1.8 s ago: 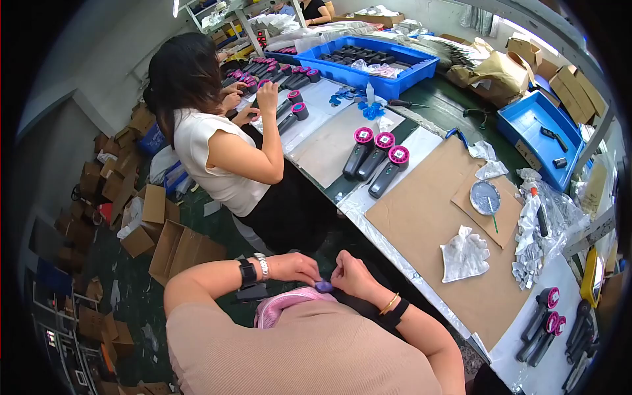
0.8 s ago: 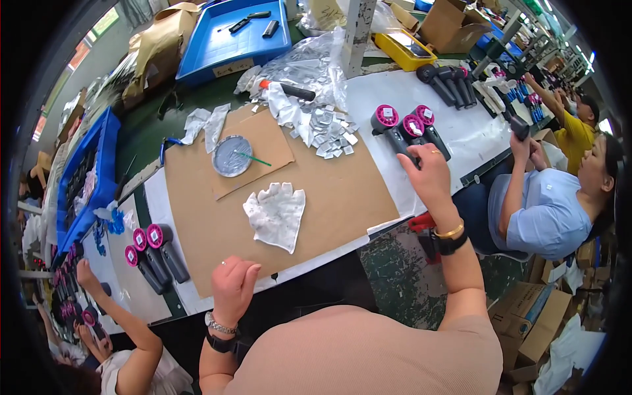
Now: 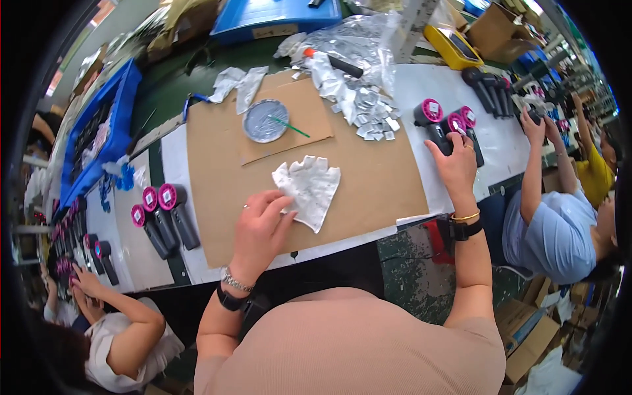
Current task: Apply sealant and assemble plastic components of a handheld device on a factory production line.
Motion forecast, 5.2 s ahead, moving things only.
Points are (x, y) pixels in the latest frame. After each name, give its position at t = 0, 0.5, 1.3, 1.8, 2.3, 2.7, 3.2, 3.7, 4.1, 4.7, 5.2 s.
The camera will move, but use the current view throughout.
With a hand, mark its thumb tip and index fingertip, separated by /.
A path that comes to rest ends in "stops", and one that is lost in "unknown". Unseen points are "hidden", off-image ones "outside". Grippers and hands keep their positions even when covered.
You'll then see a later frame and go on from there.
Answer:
white cloth glove: (309, 189) (329, 190) (242, 73) stops
black and pink handheld fan: (433, 124) (436, 134) (281, 218) (281, 232) (270, 242) (242, 248) (198, 217) stops
black and pink handheld fan: (458, 133) (458, 137) (303, 195) (294, 210) (286, 220) (258, 235) (222, 218) stops
black and pink handheld fan: (472, 134) (472, 134) (472, 134) (463, 126) (454, 134) (314, 199) (275, 215) stops
thin green applicator stick: (291, 127) (291, 127) (291, 127) (291, 127) (291, 127) (291, 127) (291, 127) (289, 128) (284, 115) (285, 119) (291, 120)
left hand: (292, 212)/(289, 200) (314, 203)/(324, 189) (284, 219)/(265, 185) (285, 202)/(258, 168) (295, 199)/(274, 166) (279, 211)/(266, 173) (261, 210)/(249, 172) (278, 206)/(274, 187) (277, 208)/(273, 197) (274, 217)/(278, 203) (272, 215)/(277, 199)
right hand: (432, 140)/(452, 133) (429, 148)/(447, 141) (297, 231)/(300, 206) (448, 134)/(461, 121) (449, 149)/(459, 137) (321, 219)/(329, 192) (313, 186)/(321, 162) (305, 141)/(307, 127) (308, 117)/(312, 116) (306, 119)/(309, 118) (314, 118)/(315, 118)

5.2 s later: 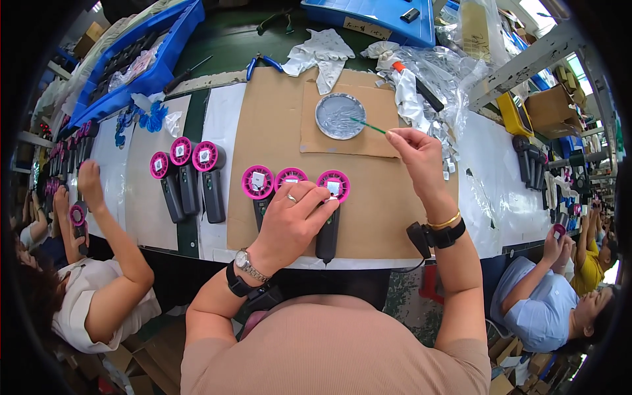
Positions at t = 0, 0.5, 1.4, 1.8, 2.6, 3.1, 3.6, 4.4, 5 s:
thin green applicator stick: (370, 125) (387, 131) (346, 209) (354, 218) (378, 185) (372, 120) (367, 116) (385, 123) (325, 201)
left hand: (321, 214)/(333, 200) (319, 215)/(330, 200) (317, 212)/(327, 204) (316, 212)/(323, 203) (315, 208)/(310, 195) (288, 205)/(297, 190) (289, 206)/(299, 192) (290, 206)/(298, 194) (291, 206)/(293, 197)
right hand: (389, 132)/(387, 132) (414, 150)/(409, 146) (379, 233)/(366, 224) (385, 234)/(379, 227) (405, 206)/(406, 198) (392, 128)/(392, 127) (383, 125)/(385, 124) (408, 134)/(403, 131) (366, 213)/(362, 207)

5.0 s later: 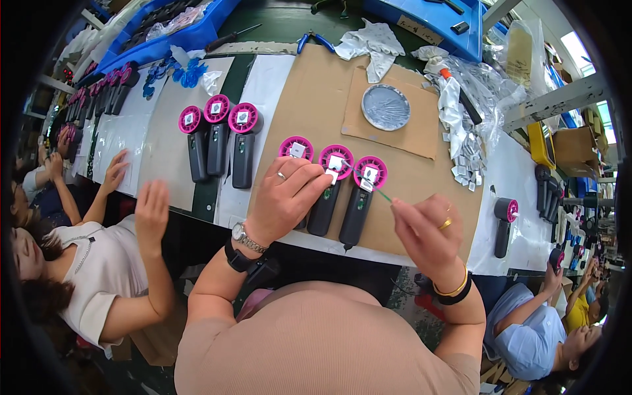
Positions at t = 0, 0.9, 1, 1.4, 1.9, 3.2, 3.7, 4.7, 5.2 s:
thin green applicator stick: (369, 184) (358, 190) (356, 194) (355, 196) (370, 189) (408, 115) (423, 122) (407, 118) (414, 118)
left hand: (323, 186)/(328, 176) (319, 189)/(326, 179) (320, 186)/(325, 177) (322, 182)/(323, 174) (322, 184)/(323, 177) (294, 175)/(300, 163) stops
right hand: (400, 206)/(400, 199) (387, 217)/(381, 208) (384, 219)/(380, 211) (385, 223)/(378, 219) (395, 208)/(397, 198) (423, 125)/(424, 125) (441, 137)/(436, 134) (424, 127)/(424, 126) (432, 125)/(426, 125)

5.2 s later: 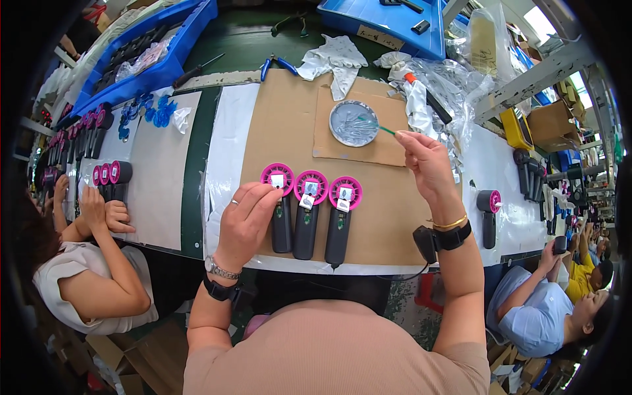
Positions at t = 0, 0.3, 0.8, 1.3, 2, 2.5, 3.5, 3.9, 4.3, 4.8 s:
thin green applicator stick: (383, 128) (390, 133) (381, 133) (309, 194) (305, 201) (301, 206) (378, 144) stops
small square metal plate: hidden hidden hidden hidden hidden hidden (429, 174) (430, 177) (364, 188) (346, 192)
left hand: (271, 203)/(279, 189) (271, 203)/(277, 191) (269, 205)/(276, 192) (270, 207)/(275, 196) (269, 203)/(270, 197) (272, 199)/(263, 198) (317, 207)/(319, 182) (326, 210)/(330, 174) (330, 212)/(346, 170) (330, 208)/(349, 166)
right hand: (401, 132)/(396, 132) (409, 140)/(406, 137) (410, 146)/(400, 143) (339, 203)/(337, 193) (339, 219)/(326, 212) (337, 222)/(330, 216) (435, 180)/(437, 178) (430, 180)/(434, 173) (370, 190)/(371, 185) (347, 189)/(348, 182)

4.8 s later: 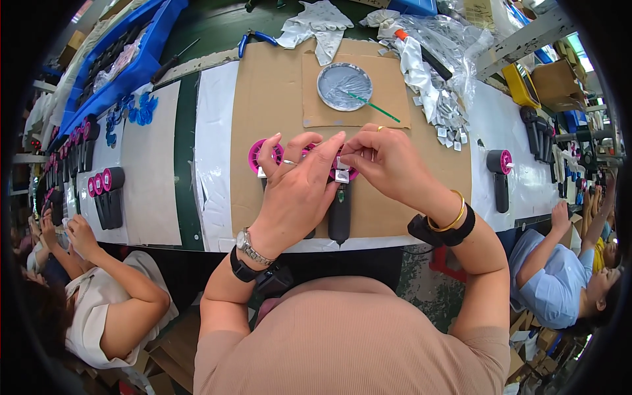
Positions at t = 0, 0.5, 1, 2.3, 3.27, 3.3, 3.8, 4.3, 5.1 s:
small square metal plate: hidden hidden (445, 132) (321, 129) (301, 160) (302, 160) (300, 163) (296, 162) (304, 164)
left hand: (329, 181)/(343, 133) (329, 178)/(343, 129) (311, 186)/(308, 136) (295, 187)/(295, 134) (296, 182)/(300, 131) (296, 182)/(299, 131) (296, 183)/(300, 134) (285, 181)/(288, 145) (274, 190)/(265, 145)
right hand: (345, 158)/(345, 151) (345, 156)/(357, 154) (435, 137)/(442, 133) (336, 129)/(333, 135) (311, 153)/(310, 149) (311, 152)/(310, 149) (308, 152)/(309, 149) (302, 155)/(306, 152) (411, 139)/(410, 135)

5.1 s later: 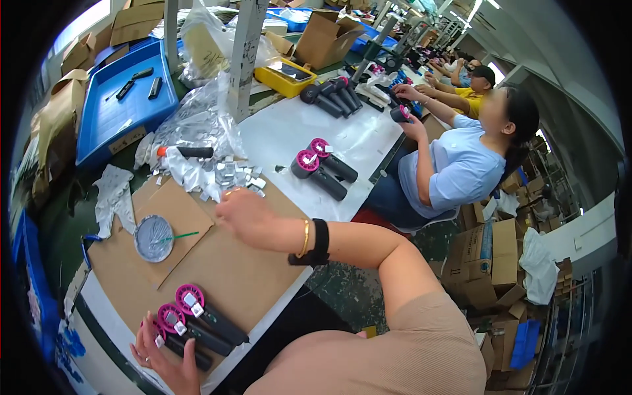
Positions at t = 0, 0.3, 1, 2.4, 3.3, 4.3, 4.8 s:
small square metal plate: hidden (248, 186) (160, 319) (155, 329) hidden hidden hidden
left hand: (181, 342)/(148, 321) (166, 336)/(134, 326) (179, 345)/(136, 330) (181, 340)/(140, 320) (202, 304)/(168, 273) (188, 322)/(150, 294) (186, 321)/(148, 294)
right hand: (228, 224)/(226, 221) (257, 208)/(255, 205) (161, 311)/(159, 306) (176, 311)/(172, 296) (201, 293)/(191, 289) (188, 312)/(174, 311) (185, 308)/(171, 307)

